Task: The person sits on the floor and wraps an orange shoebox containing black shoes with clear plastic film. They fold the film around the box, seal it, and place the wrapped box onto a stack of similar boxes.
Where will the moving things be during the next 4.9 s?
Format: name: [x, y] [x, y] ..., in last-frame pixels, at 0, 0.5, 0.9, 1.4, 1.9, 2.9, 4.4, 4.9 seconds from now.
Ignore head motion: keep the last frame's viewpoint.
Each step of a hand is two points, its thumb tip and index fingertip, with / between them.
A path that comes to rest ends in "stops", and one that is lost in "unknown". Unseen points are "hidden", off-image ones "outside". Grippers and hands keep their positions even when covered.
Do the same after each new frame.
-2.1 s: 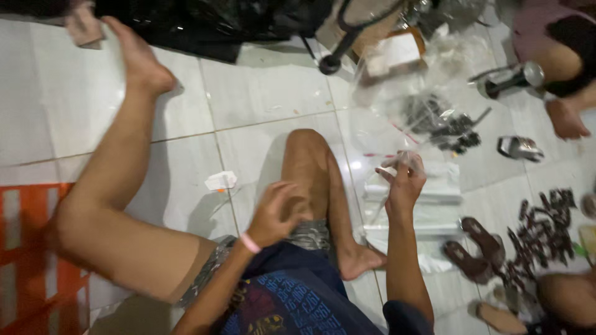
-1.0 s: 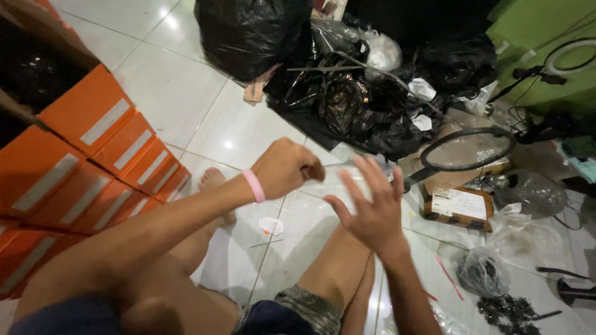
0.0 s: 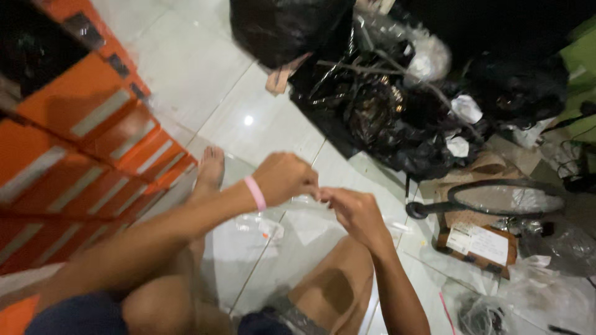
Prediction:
clear plastic bag: [312, 214] [293, 227] [313, 240] [306, 239] [292, 240] [296, 243] [304, 229] [313, 248]
left hand: [312, 193]/[306, 192] [302, 192]/[311, 197] [315, 218]/[326, 201] [314, 211]/[307, 207] [312, 203]/[312, 207] [326, 215]/[312, 208] [296, 182]/[302, 177] [333, 251]/[334, 233]
right hand: [331, 197]/[324, 188] [336, 219]/[325, 213] [343, 217]/[338, 207] [330, 221]/[325, 209] [347, 210]/[339, 205] [319, 216]/[325, 212] [297, 249]/[295, 240] [311, 234]/[306, 225]

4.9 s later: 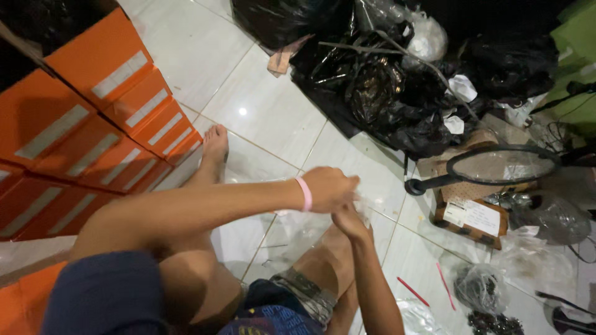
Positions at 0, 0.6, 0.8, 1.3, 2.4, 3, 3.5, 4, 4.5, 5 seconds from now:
clear plastic bag: [326, 205] [346, 155] [341, 170] [383, 196] [396, 173] [407, 244] [374, 213] [386, 198] [373, 201] [346, 197]
left hand: [347, 205]/[346, 189] [338, 220]/[342, 217] [338, 292]/[351, 291] [323, 277]/[331, 271] [361, 211]/[363, 200] [339, 296]/[348, 280] [332, 135]/[321, 141] [302, 131]/[296, 140] [295, 163]/[296, 162] [325, 269]/[353, 195]
right hand: [323, 193]/[317, 186] [342, 164]/[340, 165] [366, 136]/[357, 139] [432, 169]/[424, 183] [356, 122]/[369, 113] [450, 170]/[448, 160] [391, 131]/[358, 99] [463, 152]/[451, 133] [463, 181]/[437, 121] [396, 134]/[410, 135]

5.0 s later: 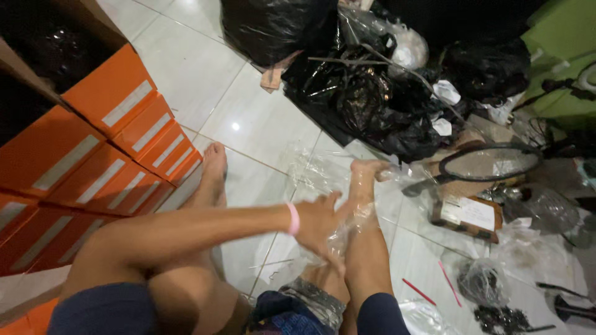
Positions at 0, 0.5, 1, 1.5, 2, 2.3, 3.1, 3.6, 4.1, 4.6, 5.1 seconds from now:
clear plastic bag: [345, 195] [338, 159] [365, 154] [320, 225] [316, 228] stops
stack of orange shoeboxes with black sandals: [130, 112] [130, 112] [130, 112] [130, 112] [130, 112] [127, 71] [140, 88] [302, 149] [297, 149] [301, 155] [288, 142]
left hand: [331, 267]/[351, 194] [272, 120]/[281, 105] [350, 224]/[396, 183] [253, 218]/[247, 212] [158, 134]/[134, 99] [156, 122]/[137, 85] [194, 123]/[173, 85] [233, 180]/[210, 163] [240, 184]/[233, 179] [236, 182]/[232, 157] [240, 176]/[230, 152]
right hand: [387, 135]/[400, 135] [355, 201]/[356, 198] [378, 208]/[370, 199] [369, 223]/[383, 214] [193, 184]/[194, 163] [159, 167]/[168, 155] [173, 166]/[187, 133] [297, 199]/[299, 177] [298, 205]/[298, 178] [324, 197]/[323, 172] [336, 159]/[319, 148]

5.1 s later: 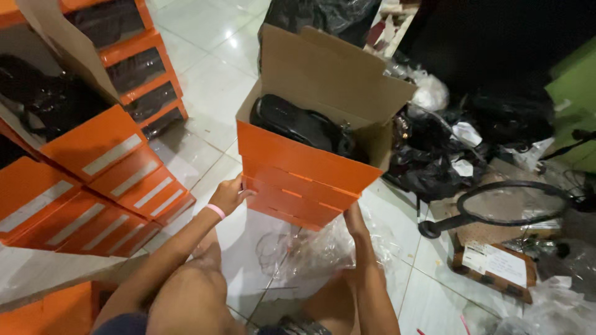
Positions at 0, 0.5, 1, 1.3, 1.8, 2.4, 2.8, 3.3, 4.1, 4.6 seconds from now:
clear plastic bag: [326, 253] [326, 253] [326, 253] [326, 253] [326, 253] [326, 253] [326, 253] [326, 253] [348, 232] [297, 235]
left hand: [258, 191]/[251, 168] [245, 182]/[254, 152] [248, 188]/[244, 156] [254, 154]/[248, 121] [264, 136]/[269, 110] [295, 146]/[296, 132] [287, 66]/[287, 54] [292, 87]/[273, 86] [271, 230]/[270, 219] [226, 121]/[227, 134]
right hand: [353, 184]/[337, 173] [355, 181]/[354, 163] [362, 178]/[362, 165] [370, 176]/[387, 147] [355, 162]/[370, 152] [356, 162]/[356, 162] [358, 165]/[359, 165] [360, 169]/[360, 167] [405, 217]/[429, 224] [387, 191]/[391, 206]

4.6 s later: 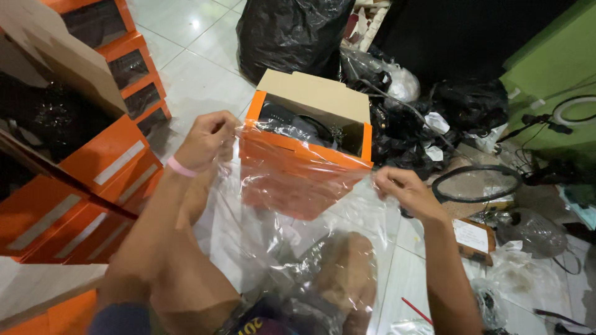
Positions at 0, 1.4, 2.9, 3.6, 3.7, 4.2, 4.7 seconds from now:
clear plastic bag: [303, 223] [308, 187] [300, 205] [330, 86] [334, 79] [313, 99] [315, 126]
left hand: [235, 125]/[236, 137] [256, 83]/[255, 101] [236, 136]/[232, 135] [242, 5]/outside [224, 46]/[208, 33] [238, 150]/[242, 155] [242, 151]/[243, 156]
right hand: [380, 179]/[383, 192] [371, 122]/[363, 122] [355, 184]/[352, 179] [443, 78]/[447, 69] [442, 107]/[439, 100] [360, 182]/[354, 182] [355, 191]/[352, 188]

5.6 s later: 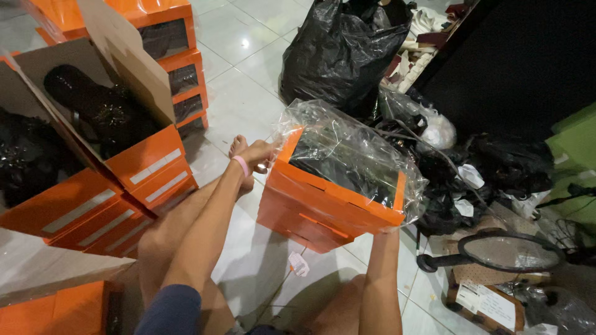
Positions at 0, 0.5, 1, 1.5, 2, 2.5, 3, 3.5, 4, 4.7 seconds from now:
left hand: [286, 140]/[284, 152] [285, 145]/[280, 155] [261, 183]/[264, 193] [265, 161]/[266, 151] [274, 150]/[274, 149] [285, 154]/[273, 158] [291, 168]/[296, 165] [315, 188]/[302, 177] [262, 179]/[265, 165] [260, 180]/[264, 187]
right hand: [395, 180]/[384, 171] [384, 187]/[376, 180] [368, 234]/[361, 225] [393, 229]/[394, 218] [396, 213]/[403, 205] [392, 211]/[400, 211] [379, 213]/[372, 204] [333, 201]/[335, 194] [395, 233]/[398, 216] [367, 226]/[362, 226]

